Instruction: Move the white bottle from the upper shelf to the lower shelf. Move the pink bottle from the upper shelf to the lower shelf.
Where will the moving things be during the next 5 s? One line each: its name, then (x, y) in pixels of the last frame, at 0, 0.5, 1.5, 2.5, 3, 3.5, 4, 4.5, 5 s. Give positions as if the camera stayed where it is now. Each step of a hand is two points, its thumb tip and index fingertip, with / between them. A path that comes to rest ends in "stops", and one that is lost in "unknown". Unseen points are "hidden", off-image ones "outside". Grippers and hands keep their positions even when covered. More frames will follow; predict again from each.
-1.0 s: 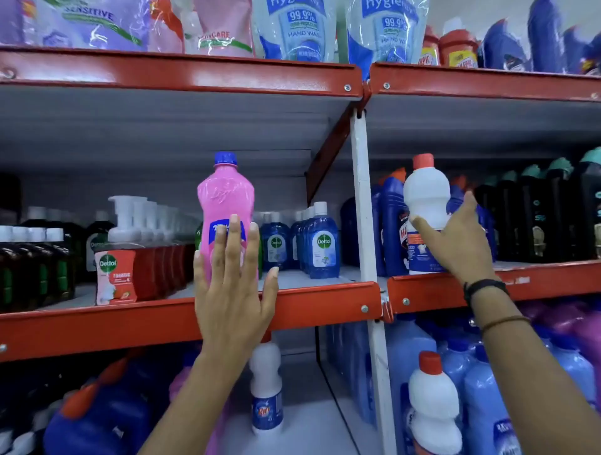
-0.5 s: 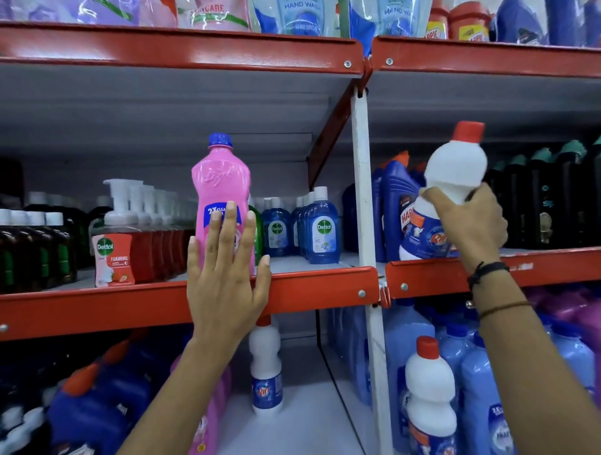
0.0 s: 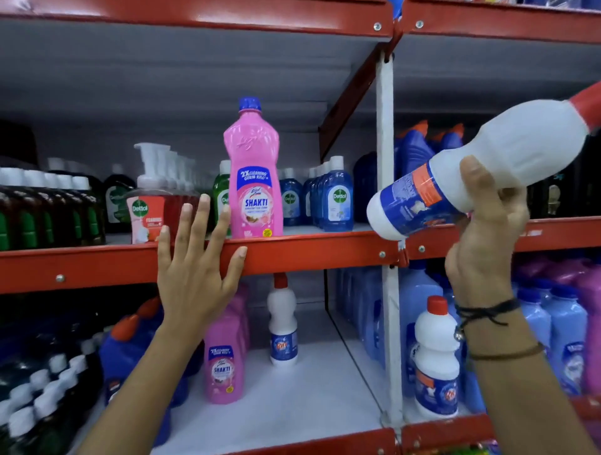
white bottle with red cap: (488, 163) (309, 327) (280, 336) (273, 330) stops
white bottle with red cap: (437, 358) (437, 358) (437, 358) (436, 354) (418, 328) (287, 356) (281, 360) stops
left hand: (240, 247)/(222, 206) (224, 249)/(204, 211) (224, 247)/(206, 210) (220, 247)/(206, 230) (218, 253)/(203, 215) (217, 255)/(204, 219) (217, 253)/(204, 217) (164, 257)/(153, 220) (164, 258)/(153, 221)
right hand: (465, 160)/(483, 148) (290, 345)/(323, 304) (264, 332)/(292, 331) (418, 347)/(455, 328) (408, 323)/(441, 296) (267, 354)/(305, 320) (257, 359)/(297, 331) (246, 226)/(291, 204) (220, 168)/(266, 169)

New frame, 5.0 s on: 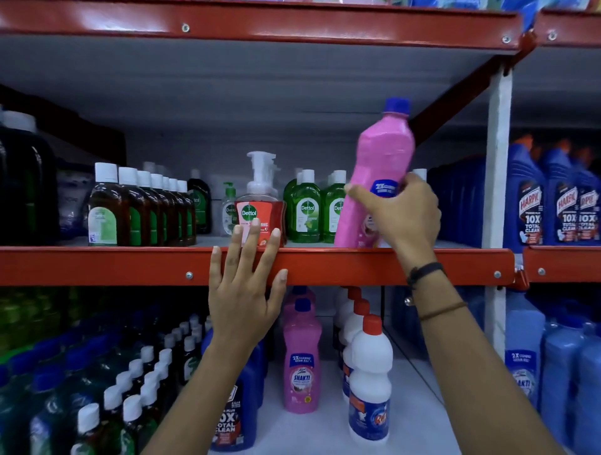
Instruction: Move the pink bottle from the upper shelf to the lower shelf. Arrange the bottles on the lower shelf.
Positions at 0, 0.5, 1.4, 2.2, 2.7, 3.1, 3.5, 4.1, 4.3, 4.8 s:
pink Shakti bottle with blue cap: (376, 176) (446, 253) (299, 378) stops
left hand: (281, 264)/(271, 228) (281, 266)/(272, 230) (282, 267)/(278, 232) (367, 391)/(355, 358) (341, 388)/(363, 379) (339, 386)/(350, 379) (268, 394)/(275, 375) (271, 389)/(286, 365) (272, 394)/(287, 367) (235, 415)/(262, 388)
right hand: (347, 180)/(382, 182) (405, 268)/(431, 246) (271, 379)/(321, 372) (426, 384)/(401, 378) (436, 383)/(384, 383) (440, 387)/(390, 383) (368, 401)/(333, 385) (351, 391)/(320, 379) (353, 391)/(322, 378) (349, 426)/(325, 399)

